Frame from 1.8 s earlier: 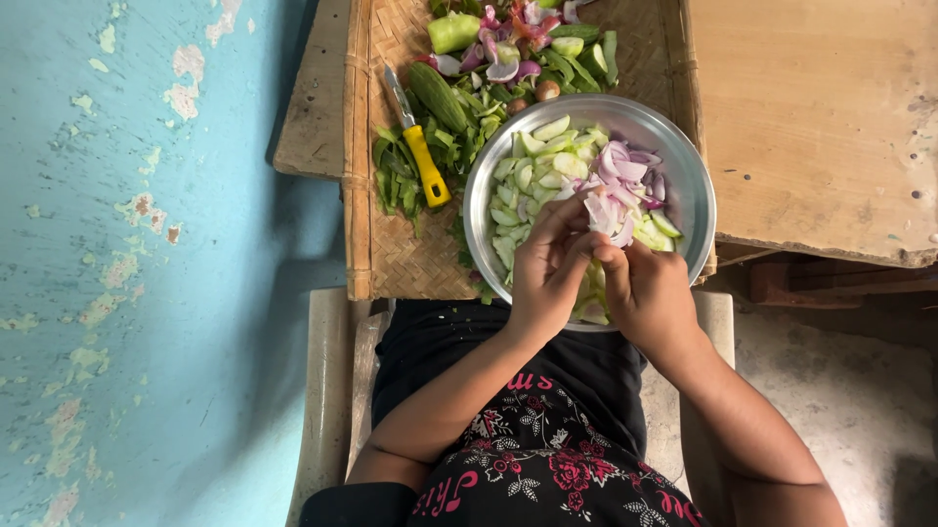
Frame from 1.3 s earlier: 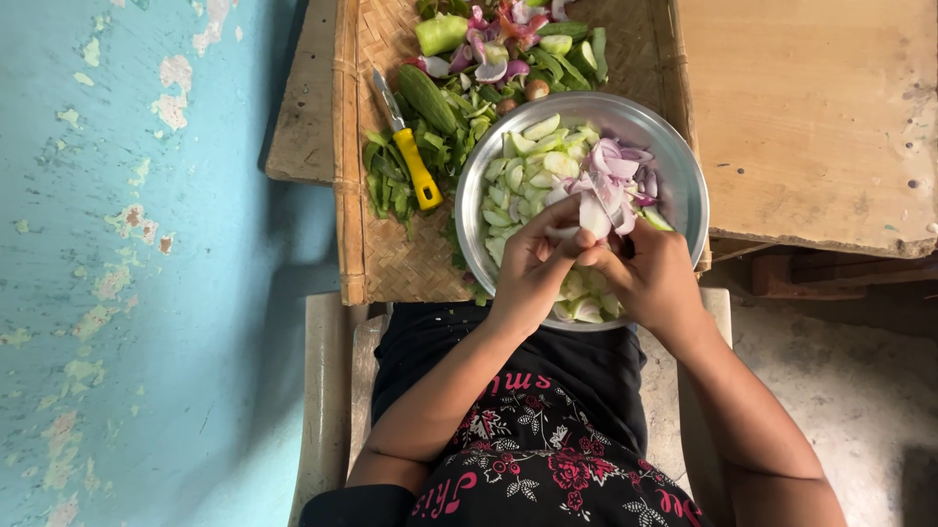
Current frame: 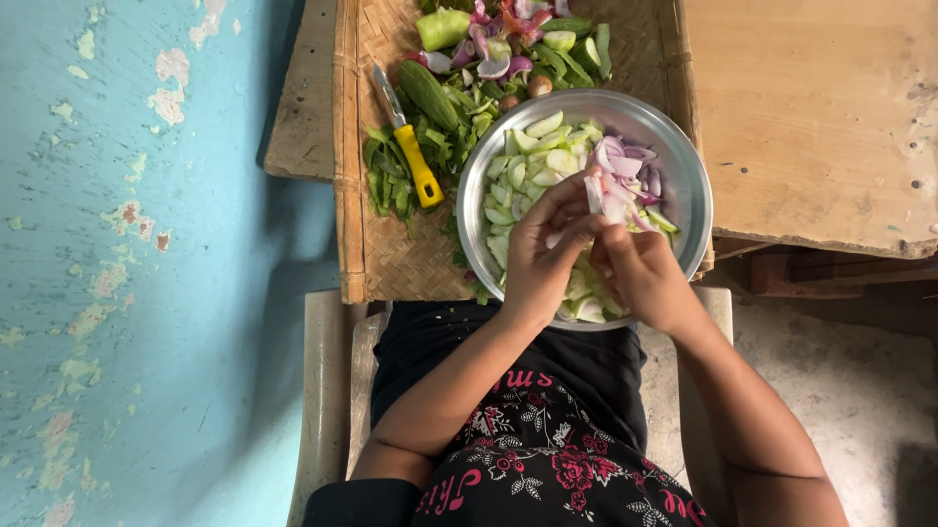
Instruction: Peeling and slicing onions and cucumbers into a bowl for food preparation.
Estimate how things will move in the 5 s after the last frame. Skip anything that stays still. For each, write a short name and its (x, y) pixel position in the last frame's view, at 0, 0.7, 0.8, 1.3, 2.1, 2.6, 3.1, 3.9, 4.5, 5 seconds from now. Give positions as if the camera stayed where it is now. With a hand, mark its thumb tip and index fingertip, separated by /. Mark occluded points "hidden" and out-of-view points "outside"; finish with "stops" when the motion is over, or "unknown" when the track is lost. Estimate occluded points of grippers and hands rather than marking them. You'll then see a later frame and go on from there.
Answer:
peeled red onion piece: (601, 198) (617, 227) (616, 227) (612, 213) (566, 192) (590, 206) (595, 204) (594, 198) (598, 189) (594, 186)
small steel knife: (605, 202) (631, 200) (630, 200) (598, 206) (612, 198) (607, 180) (628, 177) (601, 180) (589, 177) (572, 178)
left hand: (600, 221)/(593, 175) (599, 251)/(615, 218) (598, 251)/(615, 218) (593, 231)/(611, 215) (574, 205)/(577, 184) (596, 218)/(604, 201) (600, 215)/(605, 199) (600, 210)/(608, 192) (600, 201)/(603, 185) (598, 186)/(606, 210)
right hand: (615, 229)/(604, 273) (588, 267)/(641, 211) (590, 264)/(642, 237) (589, 232)/(610, 228) (600, 232)/(625, 243) (579, 220)/(641, 209) (578, 217)/(648, 199) (597, 208)/(631, 215) (601, 200)/(629, 210) (591, 204)/(613, 210)

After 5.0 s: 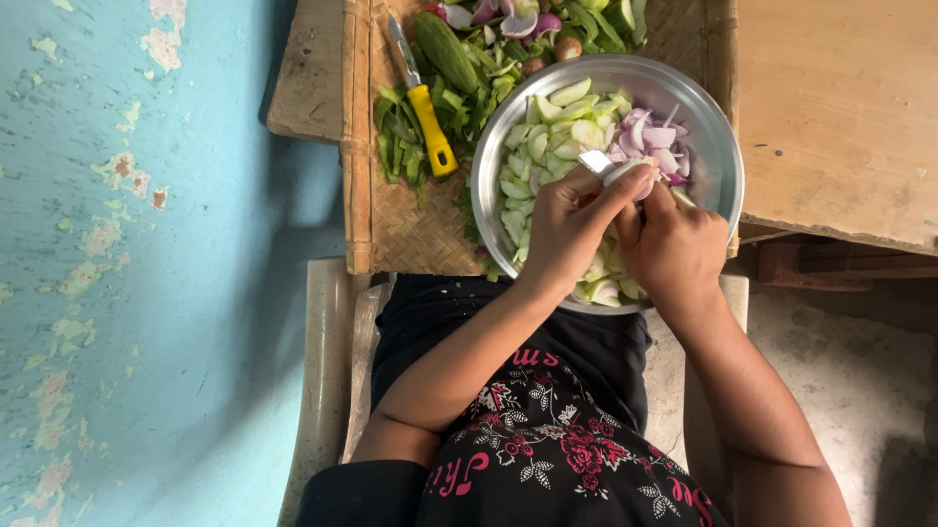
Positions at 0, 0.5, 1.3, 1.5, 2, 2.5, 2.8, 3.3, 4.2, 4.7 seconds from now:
small steel knife: (604, 167) (652, 158) (650, 156) (676, 138) (621, 179) (663, 176) (668, 181) (668, 167) stops
yellow-handled peeler: (424, 104) (424, 104) (424, 104) (424, 104) (424, 104) (424, 104) (424, 104) (424, 104) (430, 110) (512, 178)
left hand: (637, 178)/(640, 204) (609, 162)/(617, 126) (602, 172)/(619, 127) (537, 142)/(617, 110) (456, 130)/(566, 73) (549, 169)/(563, 93) (604, 216)/(618, 121) (556, 181)/(547, 93) (469, 145)/(427, 136) (536, 224)/(512, 191)
right hand: (621, 195)/(644, 203) (648, 187)/(670, 193) (661, 175)/(673, 157) (677, 166)/(686, 156) (630, 194)/(636, 177) (700, 186)/(721, 156) (673, 210)/(681, 181) (669, 205)/(679, 169) (604, 254)/(608, 231) (647, 244)/(661, 210)

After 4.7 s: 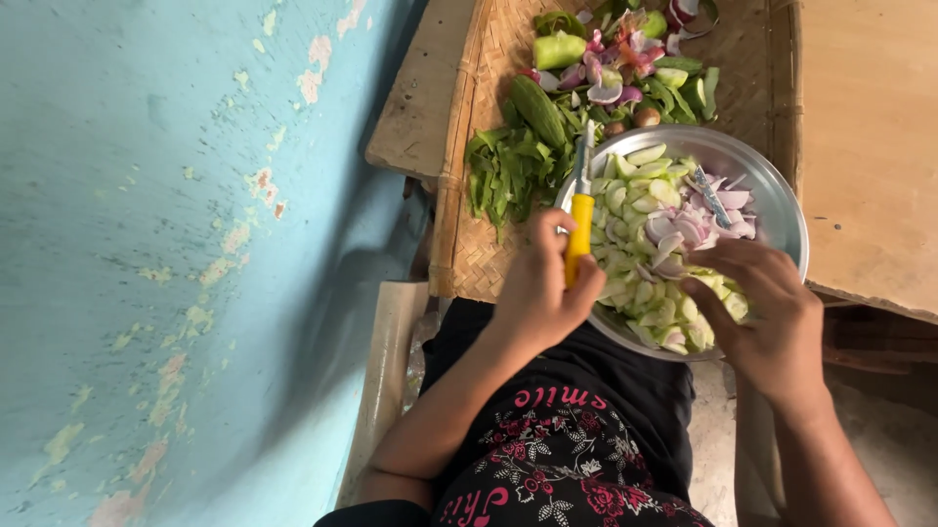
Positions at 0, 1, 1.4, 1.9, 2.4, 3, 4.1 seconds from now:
yellow-handled peeler: (582, 209) (846, 183) stops
steel bowl of sliced vegetables: (682, 242) (730, 281) (923, 268) outside (864, 185) stops
pile of vegetable peels and scraps: (583, 105) (583, 105) (583, 105) (583, 105) (583, 105) (548, 60) (584, 27)
left hand: (582, 256)/(564, 223) (616, 281)/(604, 263) (641, 246)/(644, 217) (520, 179)/(516, 150) (455, 215)/(454, 202) (450, 222)/(457, 208) (447, 241)/(453, 219)
right hand: (688, 285)/(705, 255) (787, 384)/(775, 377) outside outside (693, 336)/(688, 291) (532, 233)/(491, 213) (511, 252)/(483, 245)

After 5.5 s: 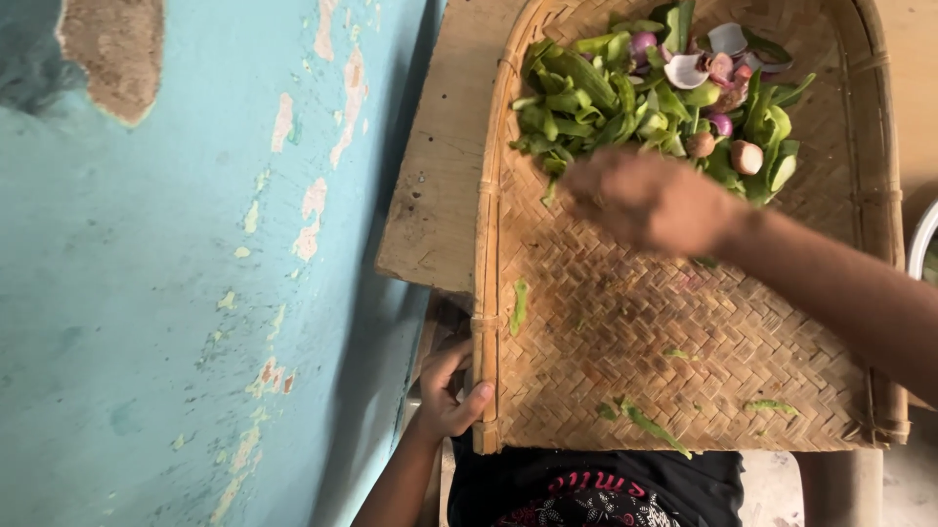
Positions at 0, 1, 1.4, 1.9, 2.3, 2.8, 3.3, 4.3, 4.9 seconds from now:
pile of vegetable peels and scraps: (655, 110) (643, 103) (661, 91) (644, 81) (645, 115) stops
left hand: (487, 383)/(486, 334) (488, 380)/(488, 339) (493, 368)/(494, 330) (494, 363)/(492, 323) (496, 365)/(495, 323) (484, 344)/(485, 322) (434, 316)/(460, 308) (535, 394)/(536, 387) (523, 393)/(524, 393)
right hand: (578, 226)/(567, 213) (700, 114)/(702, 57) (678, 275)/(794, 205) (704, 72)/(797, 33) (579, 333)/(555, 329) (590, 300)/(553, 275) (617, 182)/(600, 157) (579, 449)/(582, 432) (616, 417)/(607, 409)

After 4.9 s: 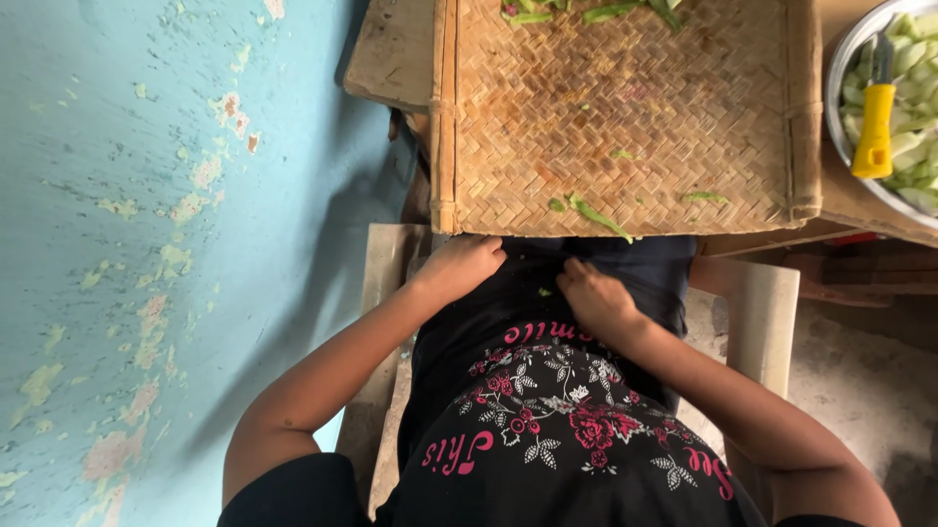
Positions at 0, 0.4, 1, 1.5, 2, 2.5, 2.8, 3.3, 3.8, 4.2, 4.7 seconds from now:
long green peel strip: (599, 218) (599, 218) (599, 218) (599, 218) (592, 221) (630, 132) (630, 132) (613, 102) (646, 30) hidden hidden
left hand: (486, 259)/(487, 260) (484, 253)/(489, 237) (488, 250)/(481, 233) (519, 273)/(511, 265) (532, 170)/(538, 154) (544, 196)/(570, 205) (563, 135)/(600, 151) (576, 185)/(592, 194) (597, 278)/(603, 273) (538, 297)/(545, 294) (563, 292)/(564, 292)
right hand: (575, 294)/(568, 287) (583, 272)/(578, 264) (536, 304)/(529, 289) (619, 223)/(605, 217) (633, 245)/(617, 224) (716, 214)/(698, 210) (688, 176)/(661, 165) (647, 150)/(624, 144) (671, 60)/(672, 20) (688, 78)/(688, 67) (648, 116)/(655, 78)

